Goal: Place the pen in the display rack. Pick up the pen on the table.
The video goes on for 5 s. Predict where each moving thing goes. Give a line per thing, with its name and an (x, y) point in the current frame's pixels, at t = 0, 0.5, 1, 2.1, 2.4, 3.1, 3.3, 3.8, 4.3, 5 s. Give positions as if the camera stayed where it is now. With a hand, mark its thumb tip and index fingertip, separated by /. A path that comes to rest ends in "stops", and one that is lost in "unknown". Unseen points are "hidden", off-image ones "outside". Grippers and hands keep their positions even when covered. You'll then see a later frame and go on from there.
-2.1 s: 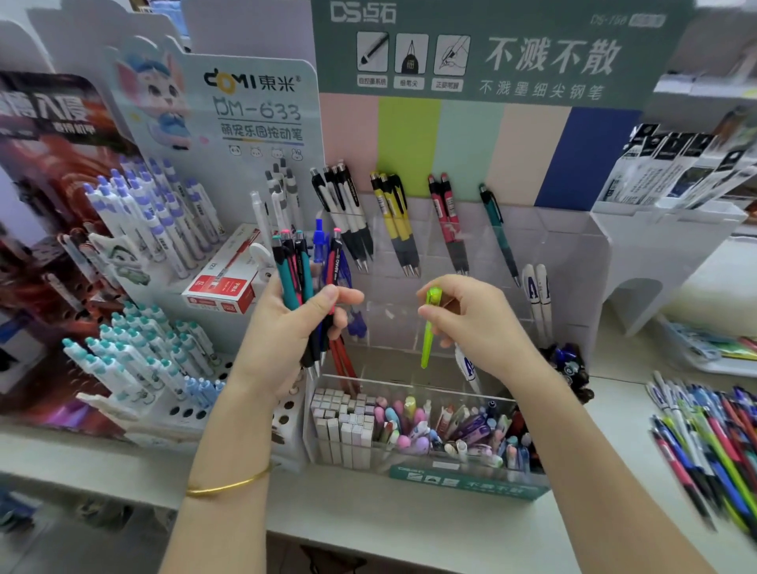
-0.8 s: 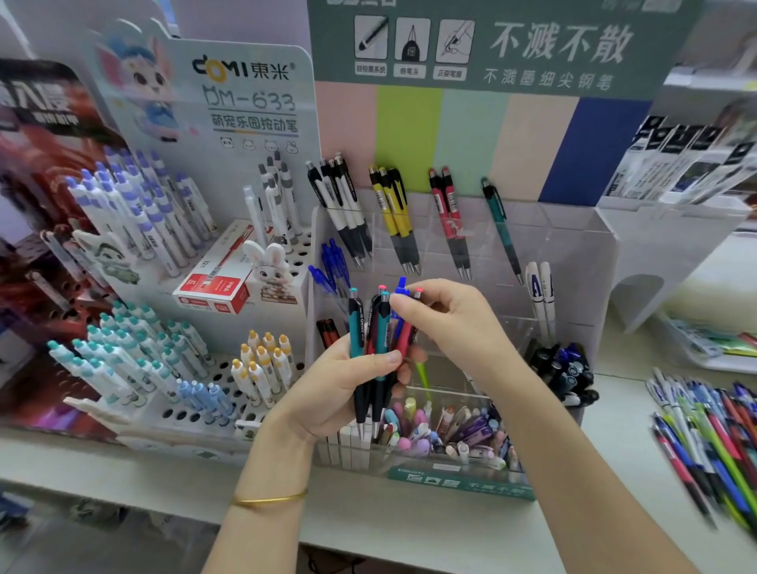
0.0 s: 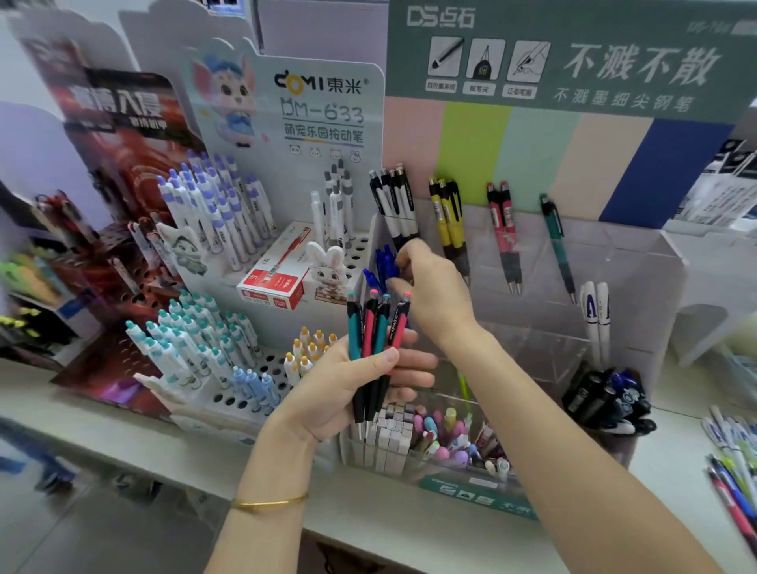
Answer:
bunch of pink and teal pens: (374, 349) (388, 337) (418, 314) (494, 290) (489, 282) (530, 188) (508, 235) (500, 233) (500, 233) hidden
teal and black pens: (381, 337) (409, 317) (509, 291) (587, 209) (572, 250) (572, 250) (572, 250) (572, 250) (572, 250) hidden
left hand: (399, 352)/(415, 336) (425, 348)/(434, 343) (452, 342)/(434, 312) (525, 273)/(528, 276) (505, 264)/(532, 270) (484, 279)/(495, 262) (474, 278)/(489, 262) (501, 287)/(521, 274) (750, 470)/outside outside/(726, 465)
right hand: (392, 273)/(399, 258) (401, 298)/(412, 299) (508, 237)/(508, 245) (578, 185)/(599, 185) (584, 199)/(610, 183) (525, 152)/(537, 169) (497, 202)/(519, 211) (547, 212)/(565, 189) outside outside

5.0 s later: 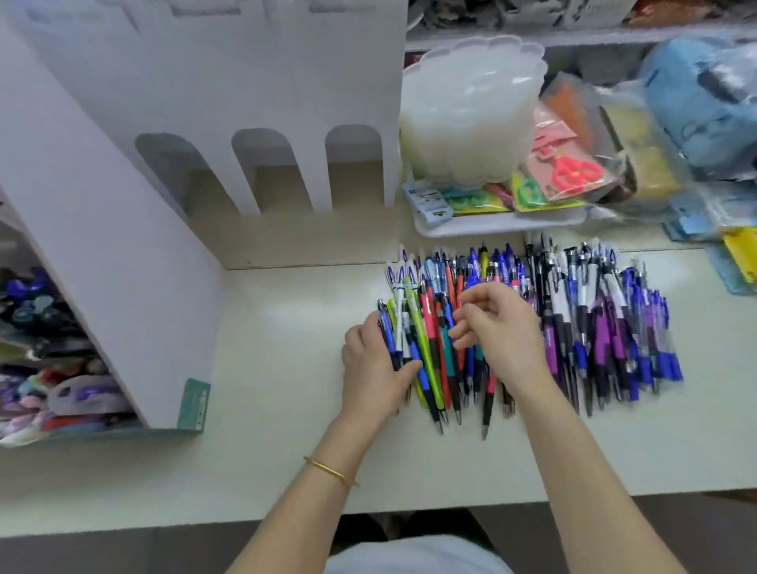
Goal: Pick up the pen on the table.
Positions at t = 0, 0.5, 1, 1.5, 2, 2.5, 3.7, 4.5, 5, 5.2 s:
bunch of assorted pens: (396, 343) (390, 340) (370, 332) (364, 334) (373, 330) (374, 316) (381, 321) (369, 312) (347, 332) (341, 332)
bunch of lime green pens: (421, 349) (421, 349) (421, 349) (421, 349) (421, 349) (421, 349) (405, 335) (395, 309) (361, 352) (348, 355)
white pens with blue markings: hidden hidden hidden hidden hidden hidden hidden hidden (351, 289) (335, 288)
left hand: (415, 358)/(379, 310) (399, 348)/(365, 309) (379, 327)/(356, 326) (358, 333)/(354, 344) (384, 340)/(352, 300) (387, 313)/(352, 279) (405, 326)/(373, 321) (365, 331)/(352, 318) (359, 321)/(341, 314) (354, 318)/(338, 311)
right hand: (471, 307)/(459, 299) (450, 296)/(438, 289) (445, 297)/(432, 291) (428, 294)/(415, 289) (438, 294)/(424, 287) (443, 294)/(429, 288) (445, 287)/(434, 280) (445, 292)/(431, 286) (434, 295)/(422, 286) (433, 298)/(419, 289)

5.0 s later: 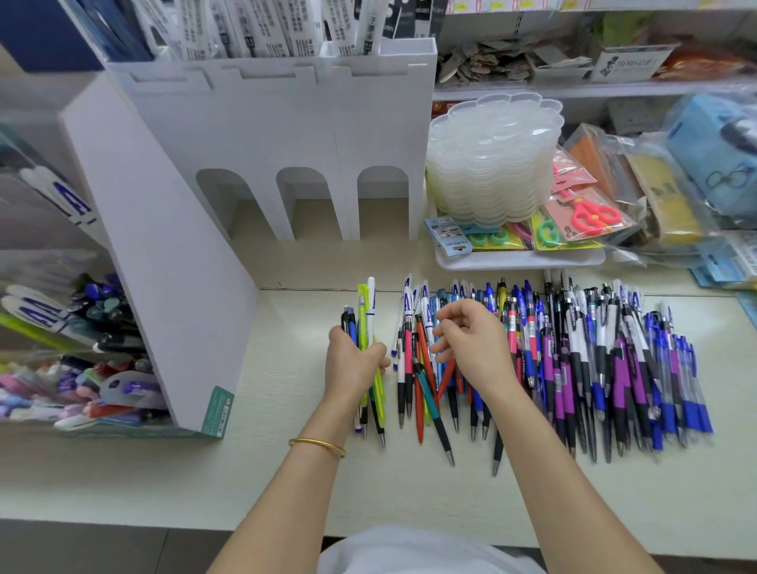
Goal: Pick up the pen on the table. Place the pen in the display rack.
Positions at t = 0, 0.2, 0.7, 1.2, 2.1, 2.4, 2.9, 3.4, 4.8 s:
bunch of assorted pens: (364, 355) (359, 355) (369, 253) (336, 246) outside outside outside outside outside
bunch of lime green pens: (370, 361) (363, 358) (376, 248) (342, 238) outside outside outside outside hidden
white pens with blue markings: (371, 314) (356, 312) (360, 234) (320, 264) outside outside outside outside outside
left hand: (377, 345)/(360, 337) (372, 342)/(357, 334) (407, 267)/(371, 226) (380, 267)/(354, 243) outside outside outside outside outside
right hand: (449, 324)/(437, 315) (448, 327)/(435, 318) (412, 287)/(367, 282) (356, 260)/(325, 258) outside outside outside outside outside

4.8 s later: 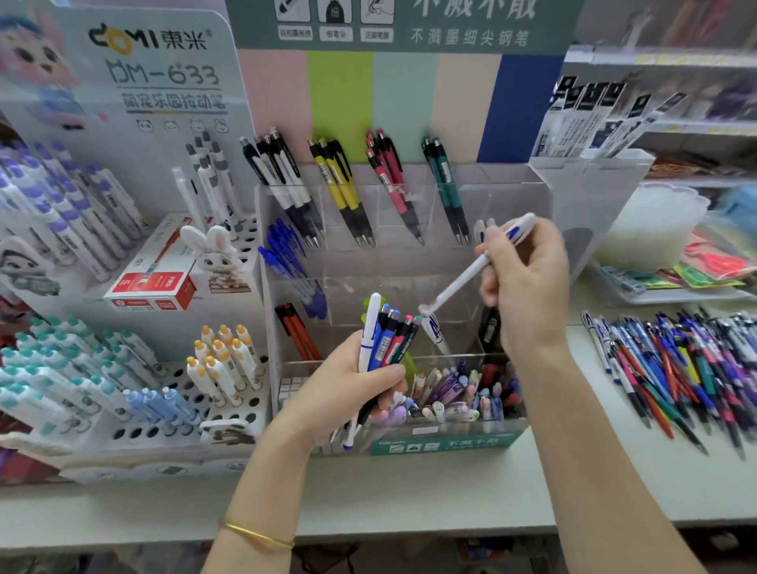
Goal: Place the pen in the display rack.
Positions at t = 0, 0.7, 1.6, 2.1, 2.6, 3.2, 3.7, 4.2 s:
bunch of assorted pens: (381, 349) (407, 337) (378, 348) (377, 340) (364, 318) (350, 273) (361, 252) (411, 232)
white pens with blue markings: (478, 265) (458, 324) (443, 321) hidden hidden (438, 333) stops
blue and black pens: (382, 341) (401, 333) (374, 336) (378, 328) (377, 293) (388, 245) (474, 175) (529, 133)
teal and black pen: hidden hidden (397, 331) hidden hidden hidden (372, 237) (424, 220)
white and black pen: hidden hidden hidden hidden hidden (343, 272) (353, 244) (401, 232)
left hand: (404, 368)/(398, 358) (421, 373)/(413, 354) (404, 355)/(414, 336) (413, 349)/(407, 333) (410, 338)/(398, 319) (380, 286)/(372, 278) (385, 242)/(383, 242) (430, 225)/(444, 210)
right hand: (483, 234)/(488, 245) (448, 278)/(459, 291) (433, 323)/(453, 310) (384, 308)/(383, 284) (363, 276)/(367, 261) (382, 221)/(386, 220) (472, 154)/(477, 162) (512, 129)/(527, 119)

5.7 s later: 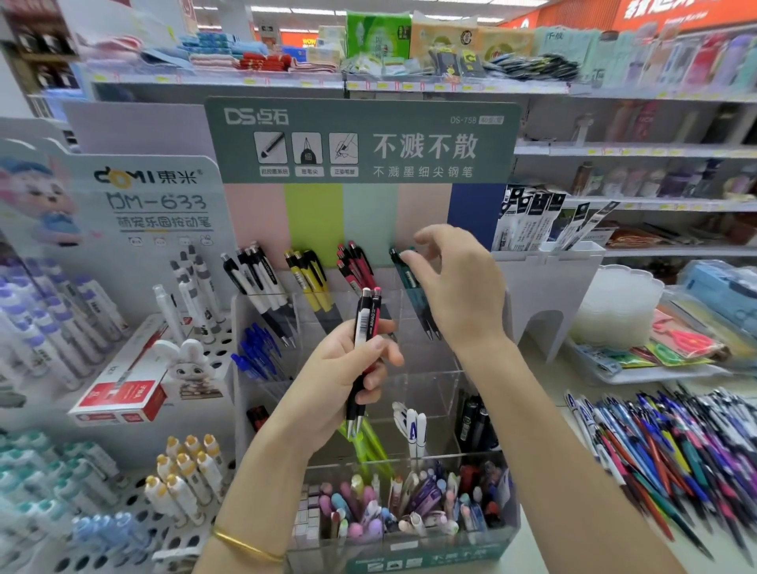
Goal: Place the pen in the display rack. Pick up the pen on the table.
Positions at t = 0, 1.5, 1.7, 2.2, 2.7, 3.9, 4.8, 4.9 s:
white and black pen: (360, 349) (260, 247) (258, 274) (279, 291) hidden hidden hidden hidden
bunch of white and colored pens: hidden hidden hidden hidden (628, 450) (592, 433) (569, 415) (565, 413)
left hand: (383, 339)/(394, 330) (269, 338)/(282, 322) (268, 342)/(283, 328) (458, 370)/(475, 361) (630, 470)/(626, 462) (603, 441)/(562, 421) (567, 420)/(550, 414) (567, 421)/(550, 415)
right hand: (402, 249)/(411, 241) (248, 218)/(261, 220) (249, 267)/(266, 248) (520, 374)/(522, 368) (735, 462)/(728, 455) (670, 416)/(662, 413) (649, 409)/(643, 407) (648, 408)/(642, 405)

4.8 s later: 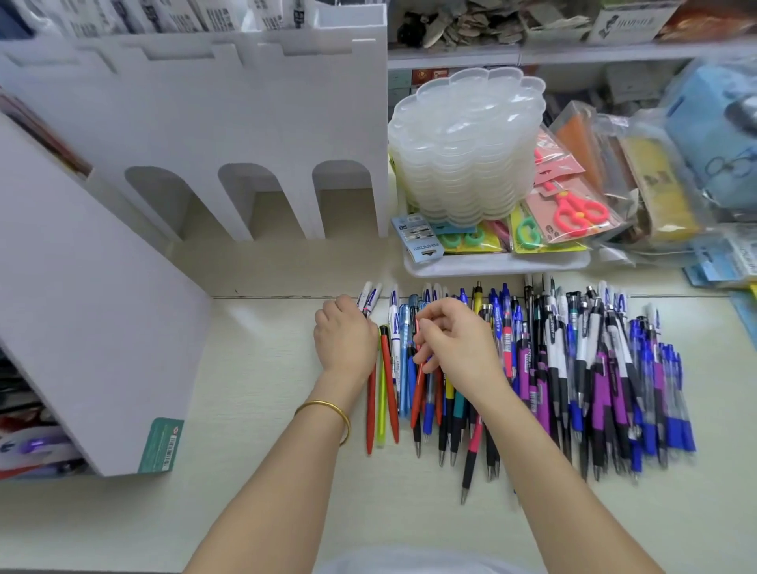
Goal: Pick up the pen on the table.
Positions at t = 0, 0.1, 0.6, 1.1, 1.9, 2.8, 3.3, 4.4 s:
bunch of white and colored pens: (367, 310) (362, 306) (333, 305) (313, 354) (354, 337) (372, 325) (374, 322) (390, 325)
left hand: (358, 317)/(344, 307) (357, 318)/(345, 308) (340, 299)/(343, 294) (338, 361)/(304, 362) (367, 378)/(345, 356) (403, 358)/(355, 314) (380, 348)/(355, 327) (404, 358)/(368, 319)
right hand: (427, 321)/(417, 318) (427, 320)/(417, 316) (419, 318)/(409, 315) (419, 325)/(409, 321) (443, 318)/(432, 317) (451, 320)/(440, 319) stops

